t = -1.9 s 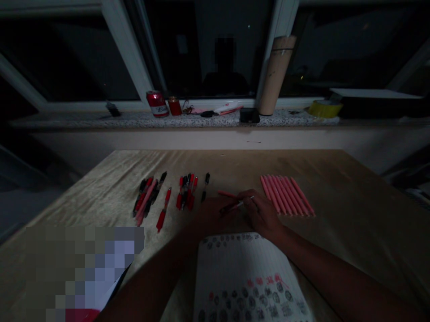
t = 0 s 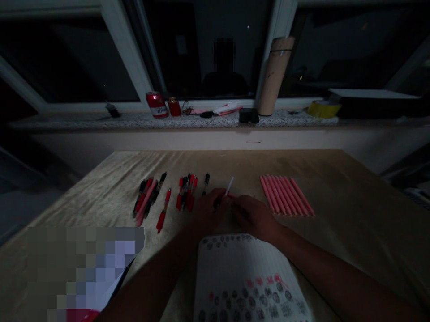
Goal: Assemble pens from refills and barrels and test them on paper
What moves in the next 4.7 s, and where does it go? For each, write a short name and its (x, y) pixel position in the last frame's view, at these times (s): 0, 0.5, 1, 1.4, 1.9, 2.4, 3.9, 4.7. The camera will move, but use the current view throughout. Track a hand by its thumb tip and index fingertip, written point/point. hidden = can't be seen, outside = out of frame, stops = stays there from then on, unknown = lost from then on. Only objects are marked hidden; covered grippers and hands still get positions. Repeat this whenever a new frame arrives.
right hand: (236, 212)/(229, 206) (232, 218)/(231, 216) stops

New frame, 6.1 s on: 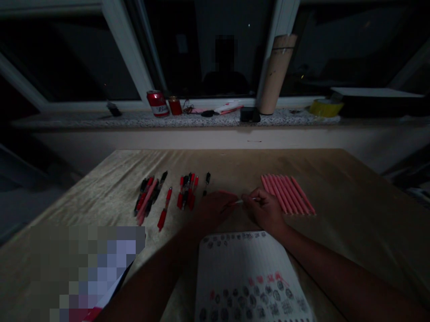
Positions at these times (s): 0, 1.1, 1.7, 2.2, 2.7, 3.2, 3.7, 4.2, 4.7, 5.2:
pen refill with white end: (241, 201) (203, 176) (191, 174) (199, 178) (202, 180) (212, 185) (221, 187) (222, 189) stops
pink pen barrel: (231, 194) (231, 194) (233, 198) (233, 200) (232, 205) (230, 209) stops
left hand: (236, 206)/(238, 201) (207, 182)/(209, 180) (195, 179)/(199, 180) (201, 182)/(204, 186) (204, 185)/(208, 190) (212, 190)/(217, 194) (220, 194)/(223, 199) stops
right hand: (244, 198)/(248, 204) (234, 209)/(224, 193) (241, 204)/(237, 203) (237, 207)/(231, 199) (219, 213)/(221, 214) (225, 198)/(225, 198) (233, 176)/(232, 173) (230, 180)/(228, 177) (232, 178)/(231, 175) (224, 185)/(224, 183)

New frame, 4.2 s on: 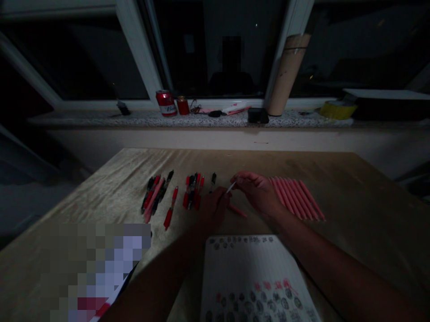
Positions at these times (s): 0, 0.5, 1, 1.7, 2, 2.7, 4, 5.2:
pink pen barrel: (237, 211) (237, 211) (237, 211) (238, 200) (254, 167) (253, 171) (235, 189) (238, 200)
left hand: (228, 195)/(231, 199) (228, 195)/(231, 199) (227, 194)/(230, 199) (223, 192)/(226, 197) (225, 193)/(228, 198) (229, 196)/(233, 199) (234, 199)/(233, 193) (238, 207)/(236, 207)
right hand: (239, 181)/(236, 178) (241, 179)/(239, 176) (233, 186)/(232, 184) (232, 200)/(238, 203) (250, 171)/(248, 169) (248, 172)/(250, 176) (231, 194)/(230, 194) (235, 197)/(246, 207)

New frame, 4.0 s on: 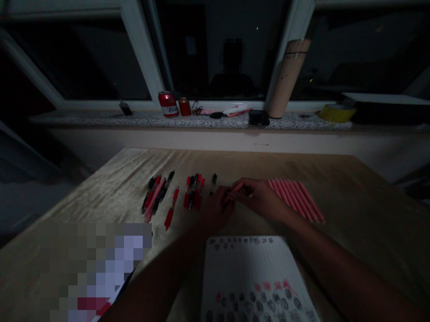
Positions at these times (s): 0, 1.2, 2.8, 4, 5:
pink pen barrel: (236, 190) (239, 201) (238, 197) (236, 201) (226, 189)
left hand: (234, 200)/(234, 194) (238, 208)/(237, 207) (236, 201)/(238, 203) (229, 196)/(232, 200) (228, 192)/(232, 193)
right hand: (232, 195)/(231, 195) (236, 197)/(247, 208) (236, 196)/(247, 209) (232, 201)/(244, 215) (227, 201)/(231, 201)

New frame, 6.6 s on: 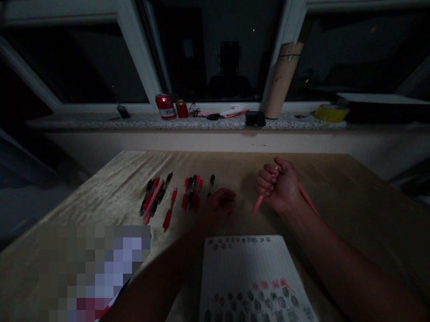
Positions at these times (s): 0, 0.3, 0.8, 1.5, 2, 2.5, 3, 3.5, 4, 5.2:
pink pen barrel: (265, 191) (265, 190) (264, 190) (259, 192) (255, 194) (254, 194) (248, 189) (272, 204) (267, 216) (262, 231)
left hand: (236, 203)/(234, 198) (237, 204)/(235, 200) (237, 205)/(236, 202) (237, 201)/(242, 211) (245, 212)/(245, 216) (245, 215)/(244, 214) (242, 210)/(240, 212) (237, 212)/(238, 211) (239, 217)/(238, 215) (241, 218)/(237, 214)
right hand: (274, 159)/(279, 175) (273, 160)/(279, 175) (274, 161)/(281, 174) (265, 166)/(269, 178) (258, 171)/(262, 183) (259, 170)/(260, 184) (234, 191)/(239, 203) (243, 218)/(255, 219) (239, 226)/(251, 228) (242, 236)/(251, 241)

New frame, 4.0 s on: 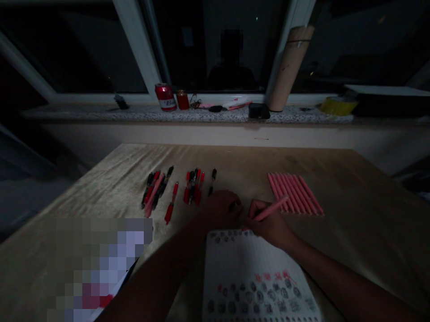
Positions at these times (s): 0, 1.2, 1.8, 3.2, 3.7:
pink pen barrel: (271, 209) (265, 224) (264, 226) (268, 220) (269, 219)
right hand: (241, 219)/(254, 221) (244, 229)/(254, 234) (243, 229)/(253, 234) (246, 225)/(257, 232) (245, 225)/(256, 232)

